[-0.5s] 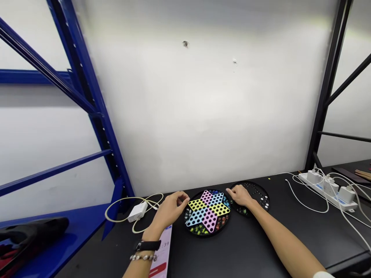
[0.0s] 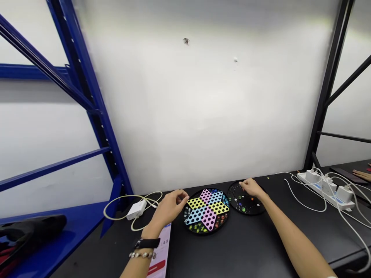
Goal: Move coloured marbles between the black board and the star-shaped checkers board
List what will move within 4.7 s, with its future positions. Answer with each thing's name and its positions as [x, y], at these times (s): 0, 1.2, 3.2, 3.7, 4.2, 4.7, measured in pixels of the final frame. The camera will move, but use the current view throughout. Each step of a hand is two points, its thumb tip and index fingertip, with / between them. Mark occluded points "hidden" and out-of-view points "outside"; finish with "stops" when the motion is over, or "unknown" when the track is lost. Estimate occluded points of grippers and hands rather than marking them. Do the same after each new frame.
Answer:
handful of green marbles: [240, 205] hidden hidden [248, 184] hidden hidden
right hand: [239, 182]/[245, 189] [231, 192]/[231, 192] unknown

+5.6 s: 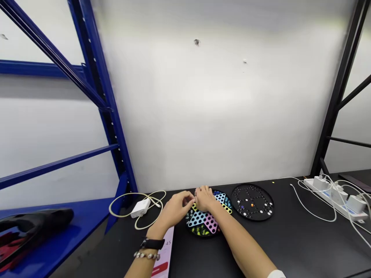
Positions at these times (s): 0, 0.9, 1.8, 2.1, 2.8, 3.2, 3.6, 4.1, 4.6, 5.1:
round checkers board with coloured star: [209, 212] [210, 216] [207, 221] stops
round black lid with printed game face: [252, 202] [252, 202] [252, 202] [252, 202] [252, 202] [252, 202] [254, 201] [241, 183] [213, 218] [207, 225]
left hand: [195, 199]/[195, 202] [197, 201]/[196, 204] [196, 200]/[196, 203] [197, 201]/[196, 204] [194, 198]/[194, 201] [195, 200]/[195, 202] [196, 200]/[195, 203] [198, 198]/[197, 198] [194, 197]/[193, 198] [193, 210]/[193, 208]
right hand: [196, 197]/[197, 194] [198, 195]/[204, 190] [215, 190]/[217, 193] [254, 204]/[250, 203] [205, 196]/[203, 199] [208, 198]/[206, 196] [240, 211]/[245, 208] [248, 180]/[246, 180] [232, 196]/[231, 195] [218, 209]/[219, 198]

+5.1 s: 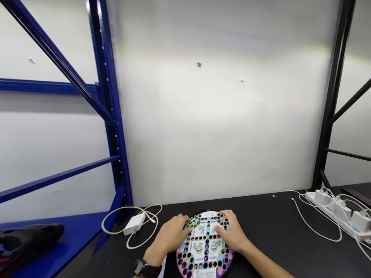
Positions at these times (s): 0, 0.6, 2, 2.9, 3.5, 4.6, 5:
round checkers board with coloured star: [202, 241] [203, 245] [225, 244] [225, 242] [224, 239] stops
round black lid with printed game face: [205, 245] [203, 239] [225, 238] [226, 237] [226, 236] [244, 186] [264, 213]
left hand: [190, 228]/[190, 225] [193, 225]/[190, 216] [215, 236]/[207, 219] [216, 235]/[206, 217] [217, 235]/[207, 218] [202, 209]/[204, 203] [213, 217]/[215, 213]
right hand: [217, 226]/[218, 214] [212, 224]/[215, 210] [221, 223]/[226, 207] [221, 222]/[226, 207] [222, 222]/[226, 207] [262, 179]/[260, 179] [252, 226]/[247, 220]

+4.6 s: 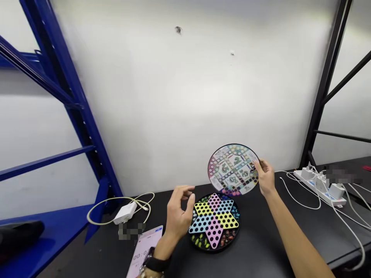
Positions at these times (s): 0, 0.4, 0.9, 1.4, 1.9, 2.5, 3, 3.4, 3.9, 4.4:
round black lid with printed game face: [234, 170] [254, 195] stops
left hand: [192, 195]/[194, 189] [204, 201]/[206, 198] [207, 205]/[210, 200] [208, 206]/[213, 205] [208, 207]/[213, 208] [208, 207]/[213, 208] [207, 207]/[212, 209] [207, 205]/[211, 208] [205, 205]/[209, 207] [201, 210]/[201, 207]
right hand: [253, 162]/[251, 163] [243, 205]/[238, 200] [217, 200]/[217, 196] [217, 193]/[219, 199] [216, 194]/[223, 200] [218, 191]/[223, 200] [217, 192]/[223, 200] [217, 191]/[223, 200] [222, 187]/[225, 195] [236, 186]/[237, 188]

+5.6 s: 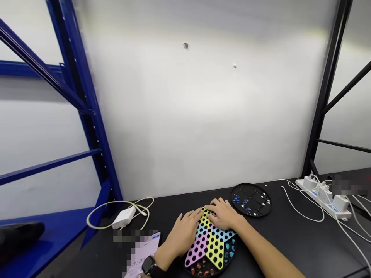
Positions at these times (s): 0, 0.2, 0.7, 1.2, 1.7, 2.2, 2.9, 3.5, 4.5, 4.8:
left hand: [196, 224]/[206, 212] [196, 224]/[206, 212] [196, 224]/[205, 211] [197, 224]/[205, 211] [198, 224]/[205, 212] [200, 223]/[206, 212] [201, 224]/[207, 212] [200, 222]/[203, 215] [198, 221]/[198, 223] [199, 220]/[199, 220]
right hand: [207, 215]/[204, 210] [207, 213]/[206, 210] [207, 207]/[209, 212] [210, 206]/[213, 214] [212, 207]/[214, 213] [212, 208]/[215, 214] [214, 198]/[219, 210] [240, 193]/[242, 195] [204, 222]/[210, 217] [204, 222]/[210, 216]

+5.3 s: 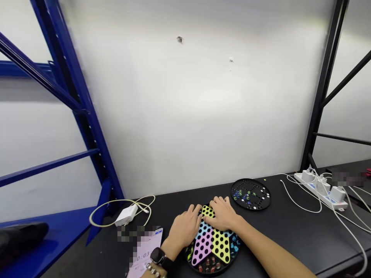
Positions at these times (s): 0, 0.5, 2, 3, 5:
round checkers board with coloured star: [214, 236] [214, 236] [214, 236] [208, 220] [216, 225]
left hand: [199, 215]/[201, 211] [199, 217]/[200, 220] [215, 213]/[218, 197] [199, 217]/[194, 209] [199, 225]/[199, 226]
right hand: [204, 217]/[210, 211] [204, 216]/[210, 212] [211, 188]/[213, 204] [222, 197]/[224, 197] [208, 219]/[221, 214]

